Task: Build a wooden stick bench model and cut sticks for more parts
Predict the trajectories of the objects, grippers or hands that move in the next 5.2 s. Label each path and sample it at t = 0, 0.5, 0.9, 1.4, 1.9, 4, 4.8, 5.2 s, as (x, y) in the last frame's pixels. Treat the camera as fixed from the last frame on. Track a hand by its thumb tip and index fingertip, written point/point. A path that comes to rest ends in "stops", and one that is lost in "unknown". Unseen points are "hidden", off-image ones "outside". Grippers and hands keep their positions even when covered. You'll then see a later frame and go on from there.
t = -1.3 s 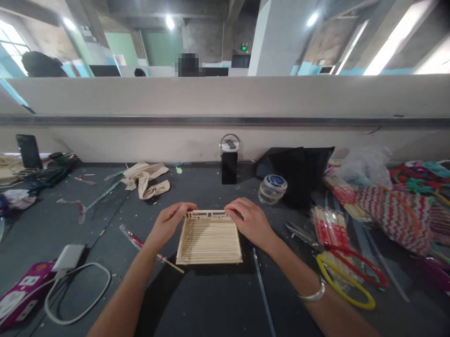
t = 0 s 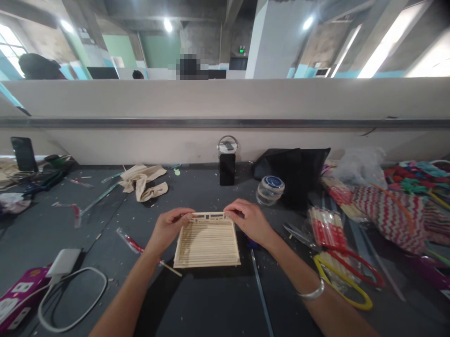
left hand: (192, 215)/(194, 213) (192, 216)/(195, 214) (193, 215)/(195, 213) (199, 215)/(203, 209) (200, 215)/(204, 217) (157, 255)/(167, 240) (167, 303)/(165, 282) (183, 267)/(188, 260)
right hand: (227, 211)/(224, 215) (228, 211)/(225, 215) (228, 211)/(224, 214) (226, 210)/(221, 209) (219, 213)/(218, 217) (250, 245)/(245, 238) (241, 299)/(238, 269) (231, 254)/(223, 247)

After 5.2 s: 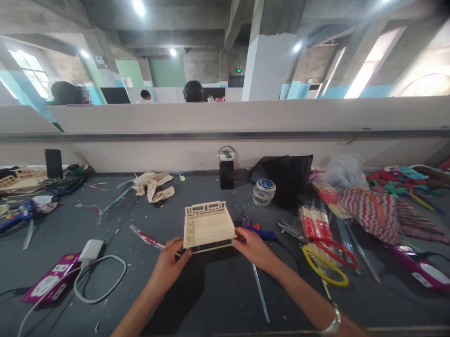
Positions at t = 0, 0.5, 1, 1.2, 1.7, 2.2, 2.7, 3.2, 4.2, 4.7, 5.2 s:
left hand: (192, 250)/(195, 246) (189, 226)/(192, 228) (187, 250)/(192, 244) (192, 253)/(195, 248) (191, 252)/(195, 248) (189, 247)/(180, 231) (195, 242)/(188, 222) (194, 237)/(192, 223) (192, 239)/(193, 226) (192, 239)/(193, 227) (195, 242)/(184, 222)
right hand: (231, 240)/(224, 235) (231, 222)/(227, 223) (237, 237)/(231, 232) (237, 239)/(231, 233) (235, 240)/(230, 243) (234, 238)/(230, 243) (233, 239)/(228, 242) (233, 239)/(228, 240) (234, 240)/(227, 240) (234, 240)/(228, 240) (244, 238)/(238, 234)

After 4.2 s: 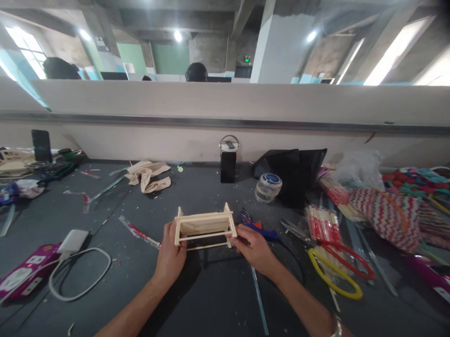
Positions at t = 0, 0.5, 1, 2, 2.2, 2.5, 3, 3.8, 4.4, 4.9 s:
left hand: (184, 235)/(186, 221) (185, 235)/(187, 222) (188, 238)/(176, 215) (183, 242)/(175, 217) (181, 243)/(175, 220) (181, 246)/(175, 223) (182, 244)/(179, 225) (182, 243)/(180, 225) (183, 246)/(188, 233) (182, 243)/(188, 234)
right hand: (231, 239)/(224, 238) (231, 239)/(225, 238) (243, 237)/(236, 233) (208, 236)/(203, 232) (207, 238)/(201, 233) (207, 238)/(202, 232) (207, 237)/(205, 236) (206, 236)/(206, 238) stops

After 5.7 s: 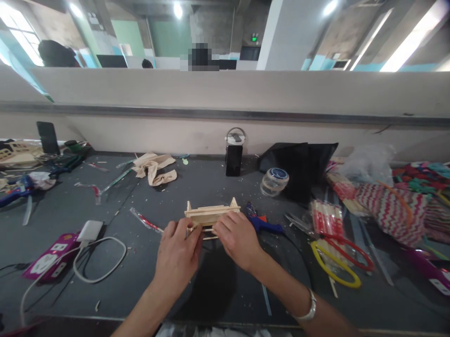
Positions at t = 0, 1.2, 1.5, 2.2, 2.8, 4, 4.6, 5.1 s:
left hand: (198, 235)/(202, 228) (207, 230)/(211, 230) (204, 230)/(212, 230) (202, 231)/(211, 231) (208, 229)/(212, 230) (193, 232)/(198, 226) (196, 231)/(198, 222) (195, 230)/(197, 220)
right hand: (214, 230)/(216, 231) (232, 226)/(234, 222) (237, 227)/(237, 219) (241, 226)/(236, 225) (240, 226)/(235, 225) (240, 224)/(237, 226) (251, 226)/(247, 215) (267, 229)/(259, 214)

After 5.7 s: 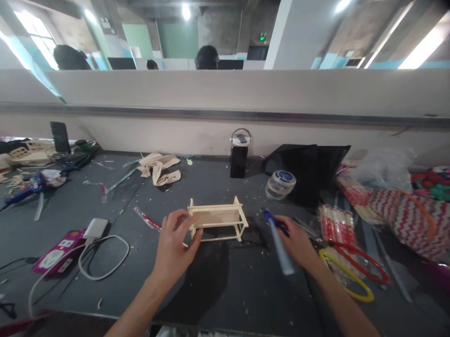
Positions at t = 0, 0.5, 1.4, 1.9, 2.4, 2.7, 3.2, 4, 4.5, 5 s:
blue hot glue gun: (276, 225) (288, 244) (271, 254) (271, 247) (270, 248) (267, 249) (264, 249) (267, 250) (271, 249) (272, 250)
left hand: (198, 230)/(200, 219) (223, 228)/(229, 221) (220, 232)/(227, 224) (218, 238)/(228, 228) (217, 238)/(227, 231) (219, 238)/(227, 231) (218, 238)/(226, 232) (219, 238)/(226, 236) (219, 238)/(227, 233) (219, 236)/(229, 228)
right hand: (277, 227)/(273, 220) (281, 259)/(275, 249) (271, 264)/(271, 240) (271, 254)/(269, 235) (268, 255)/(266, 236) (267, 258)/(264, 237) (265, 259)/(261, 239) (267, 259)/(263, 244) (271, 258)/(268, 239) (272, 259)/(269, 241)

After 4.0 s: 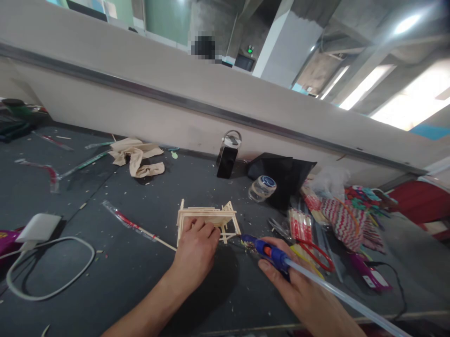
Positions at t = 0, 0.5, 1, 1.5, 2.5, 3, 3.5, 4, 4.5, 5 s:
blue hot glue gun: (266, 251) (269, 249) (270, 250) (278, 229) (235, 255) (222, 250) (221, 250) stops
left hand: (213, 239)/(220, 237) (214, 238)/(221, 233) (213, 237)/(223, 228) (214, 236)/(222, 229) (190, 239)/(185, 216) (187, 236)/(188, 219) (187, 235)/(184, 214) stops
right hand: (266, 259)/(260, 244) (268, 258)/(263, 239) (270, 258)/(264, 242) (260, 230)/(260, 231) (232, 265)/(228, 249) (220, 260)/(215, 245) (219, 261)/(214, 245) (219, 259)/(214, 245) stops

